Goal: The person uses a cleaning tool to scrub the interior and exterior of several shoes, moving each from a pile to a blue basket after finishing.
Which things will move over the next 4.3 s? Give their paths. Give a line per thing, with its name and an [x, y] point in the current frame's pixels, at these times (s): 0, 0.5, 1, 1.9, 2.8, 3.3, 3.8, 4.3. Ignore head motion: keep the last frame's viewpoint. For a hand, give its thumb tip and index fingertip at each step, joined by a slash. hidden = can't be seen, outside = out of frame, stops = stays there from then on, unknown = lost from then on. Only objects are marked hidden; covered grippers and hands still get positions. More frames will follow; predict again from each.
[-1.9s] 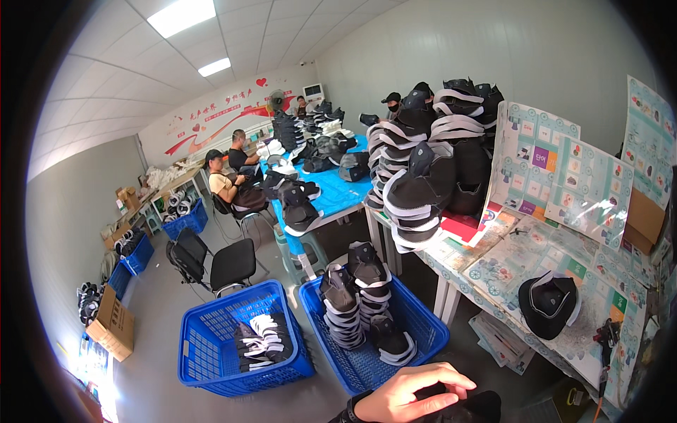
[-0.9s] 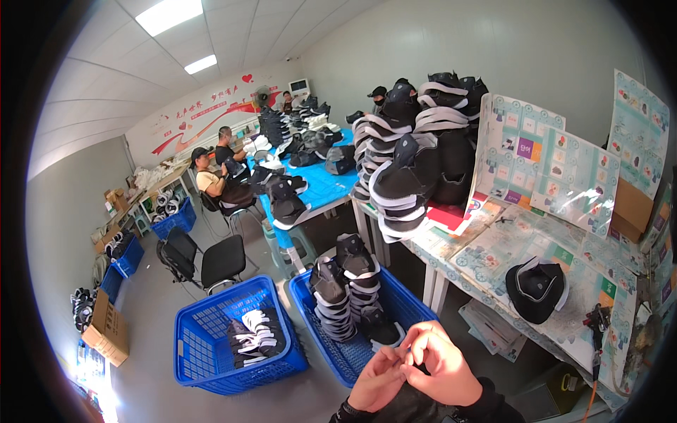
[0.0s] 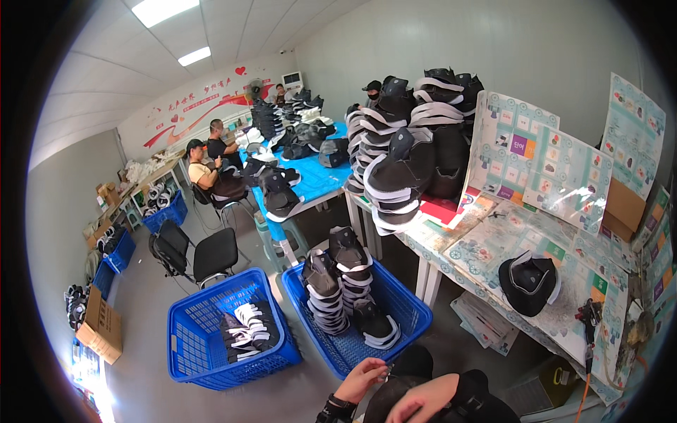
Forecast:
left hand: [382, 365]/[383, 361] [383, 389]/[385, 374] [308, 394]/[307, 351] outside/[412, 401] outside/[400, 405] [365, 409]/[366, 392] [397, 398]/[405, 381] [386, 406]/[391, 396]
right hand: outside [386, 394]/[378, 372] outside/[357, 402] outside outside [380, 410]/[399, 408] outside [362, 412]/[366, 388]

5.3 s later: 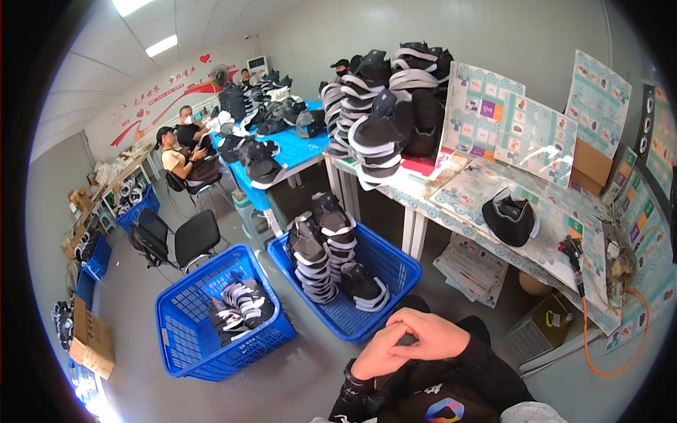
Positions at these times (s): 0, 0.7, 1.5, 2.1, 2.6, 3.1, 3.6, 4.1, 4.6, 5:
right hand: [394, 351]/[392, 326] [395, 349]/[395, 325] [396, 348]/[395, 323] [389, 364]/[372, 317] [390, 343]/[373, 339] [402, 417]/[383, 414] [414, 320]/[414, 306] [489, 363]/[499, 362] [393, 369]/[407, 361] [393, 366]/[406, 362]

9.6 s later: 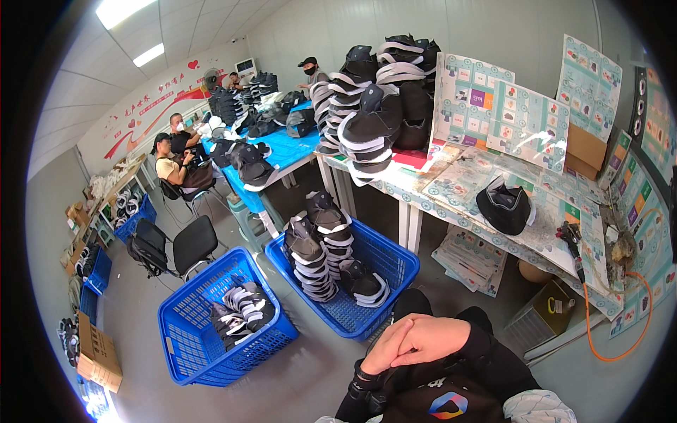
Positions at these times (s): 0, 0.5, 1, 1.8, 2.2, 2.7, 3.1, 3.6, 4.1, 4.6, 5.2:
left hand: [409, 318]/[429, 318] [410, 318]/[429, 319] [411, 319]/[430, 319] [410, 319]/[430, 320] [406, 321]/[422, 319] [393, 319]/[414, 321] [394, 317]/[411, 319] [384, 306]/[410, 308] [333, 302]/[349, 309] [387, 389]/[392, 378] [463, 359]/[450, 356]
right hand: [397, 364]/[407, 358] [397, 364]/[407, 359] [397, 364]/[407, 358] [397, 362]/[405, 355] [393, 362]/[402, 357] [395, 362]/[402, 357] [394, 361]/[403, 355] [443, 379]/[402, 357] [444, 364]/[417, 315] [461, 384]/[425, 356] [542, 329]/[545, 317]

